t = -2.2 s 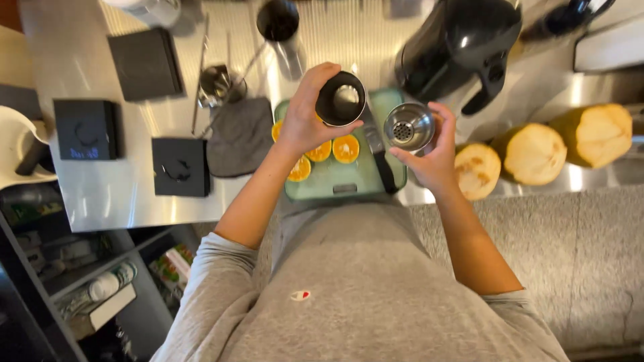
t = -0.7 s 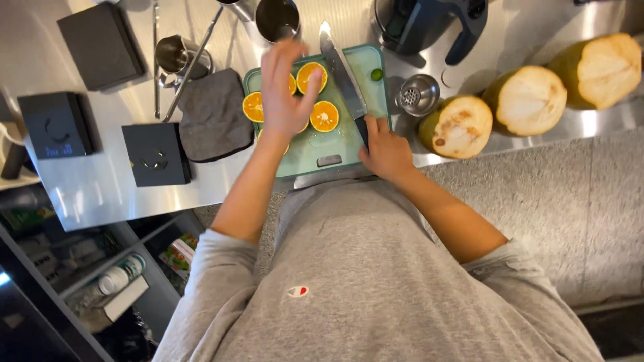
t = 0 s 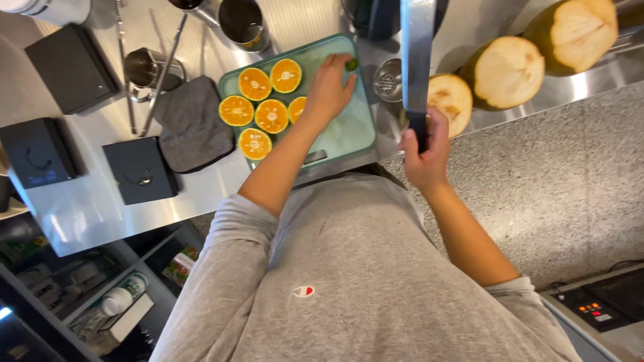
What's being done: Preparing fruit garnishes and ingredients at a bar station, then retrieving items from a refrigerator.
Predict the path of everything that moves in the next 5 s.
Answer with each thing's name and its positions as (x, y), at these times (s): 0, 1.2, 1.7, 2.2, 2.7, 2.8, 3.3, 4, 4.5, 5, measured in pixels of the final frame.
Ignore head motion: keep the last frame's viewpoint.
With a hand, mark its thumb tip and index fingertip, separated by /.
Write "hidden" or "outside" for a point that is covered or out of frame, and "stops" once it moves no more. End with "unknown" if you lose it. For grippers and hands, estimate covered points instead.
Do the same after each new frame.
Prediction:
black-handled kitchen knife: (417, 70) (367, 106) (356, 108) (354, 108) (360, 118) (366, 124) (356, 118) (368, 121) (352, 84) (359, 93)
small green lime: (351, 63) (361, 126) (360, 127) (359, 125) (360, 123) (359, 123) (360, 124) (361, 119) (358, 136) (513, 144)
left hand: (354, 75)/(352, 62) (359, 133)/(355, 125) (359, 132)/(355, 126) (358, 130)/(353, 125) (358, 129)/(353, 125) (358, 129)/(353, 125) (358, 129)/(354, 125) (359, 131)/(355, 124) (361, 148)/(359, 131) (490, 158)/(514, 133)
right hand: (408, 130)/(421, 104) (385, 144)/(387, 134) (380, 143)/(382, 129) (374, 142)/(377, 128) (383, 151)/(385, 137) (388, 158)/(390, 144) (379, 154)/(382, 141) (381, 161)/(388, 151) (371, 133)/(374, 107) (471, 152)/(468, 137)

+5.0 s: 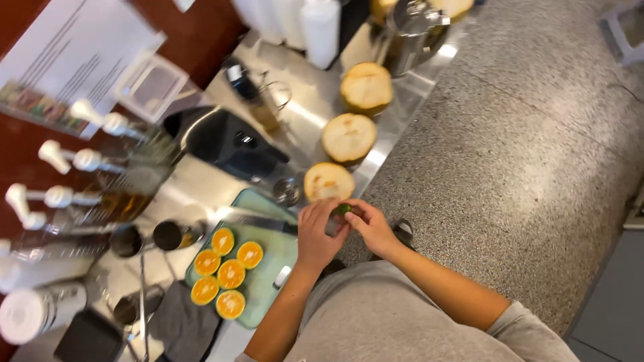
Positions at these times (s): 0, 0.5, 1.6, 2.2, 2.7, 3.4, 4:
small green lime: (343, 209) (551, 124) outside outside outside outside outside
left hand: (346, 222)/(339, 201) (521, 110)/(520, 104) outside outside outside outside outside
right hand: (346, 217)/(340, 206) (557, 121)/(546, 119) outside outside outside outside outside

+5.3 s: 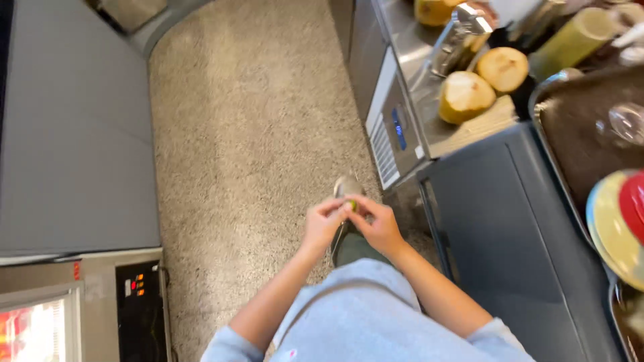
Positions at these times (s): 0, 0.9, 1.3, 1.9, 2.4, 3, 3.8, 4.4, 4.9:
small green lime: (351, 205) outside outside outside outside outside outside outside outside
small mesh strainer with wire handle: (347, 188) outside outside outside outside outside outside outside outside
left hand: (349, 206)/(351, 200) outside outside outside outside outside outside outside outside
right hand: (348, 214)/(348, 198) outside outside outside outside outside outside outside outside

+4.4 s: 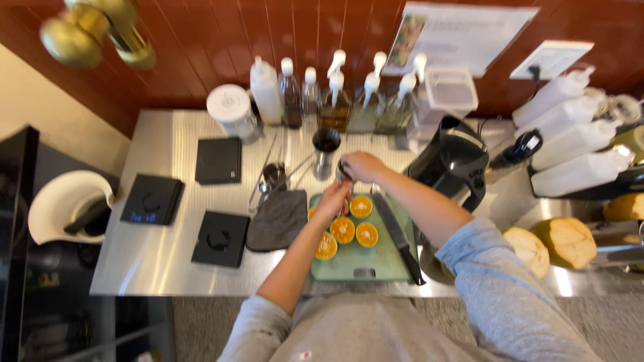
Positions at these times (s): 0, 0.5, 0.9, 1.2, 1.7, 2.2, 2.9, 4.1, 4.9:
small green lime: (343, 164) (344, 160) (348, 157) (352, 152) (355, 152) (354, 146) (353, 160) (161, 239) (50, 214)
small mesh strainer with wire handle: (346, 171) (347, 167) (347, 164) (350, 164) (351, 164) (351, 164) (355, 159) (161, 238) (30, 203)
left hand: (349, 184)/(351, 187) (348, 184)/(349, 186) (348, 183)/(349, 185) (347, 184)/(349, 186) (347, 184)/(349, 186) (344, 185)/(347, 188) (345, 184)/(349, 182) (192, 260)/(187, 253) (62, 237)/(44, 222)
right hand: (346, 171)/(343, 166) (346, 166)/(346, 162) (349, 163)/(349, 159) (352, 155)/(352, 152) (354, 156)/(355, 154) (353, 147)/(354, 143) (377, 170)/(387, 172) (269, 237)/(270, 235) (114, 230)/(124, 229)

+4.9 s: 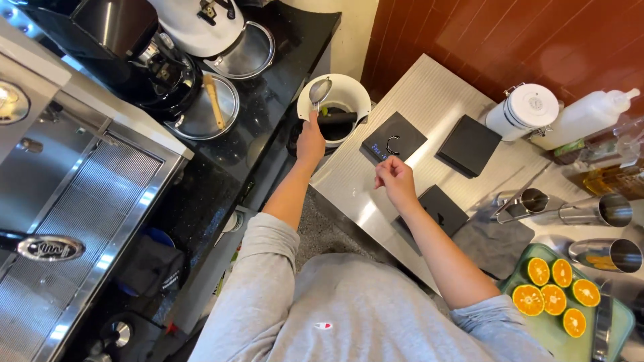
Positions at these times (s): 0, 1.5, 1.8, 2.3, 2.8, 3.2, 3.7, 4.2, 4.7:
small mesh strainer with wire handle: (320, 90) (556, 254) (627, 318) outside outside outside outside outside outside
left hand: (317, 131)/(316, 112) (517, 289)/(519, 284) (576, 335)/(579, 344) outside outside outside outside outside outside
right hand: (378, 167)/(387, 172) (479, 270)/(481, 260) outside/(551, 350) outside outside outside outside outside outside

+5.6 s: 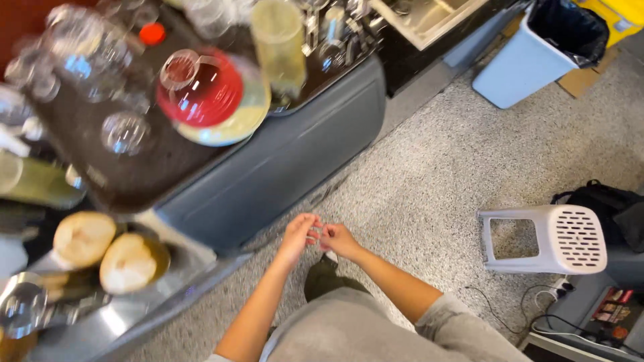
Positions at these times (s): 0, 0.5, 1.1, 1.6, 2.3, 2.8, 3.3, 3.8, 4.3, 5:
stainless steel refrigerator door: hidden (88, 319) (88, 319) (35, 349) outside outside outside outside stops
blue plastic basket of pineapple: hidden hidden hidden hidden hidden hidden (62, 318) (62, 318) (78, 306) (71, 308)
left hand: (311, 218)/(318, 220) outside/(174, 355) outside outside outside outside outside outside outside outside
right hand: (321, 236)/(327, 238) (229, 294)/(223, 290) outside outside outside outside (120, 330)/(123, 327) (95, 322)/(90, 313) (103, 303)/(99, 294) (100, 306)/(102, 298)

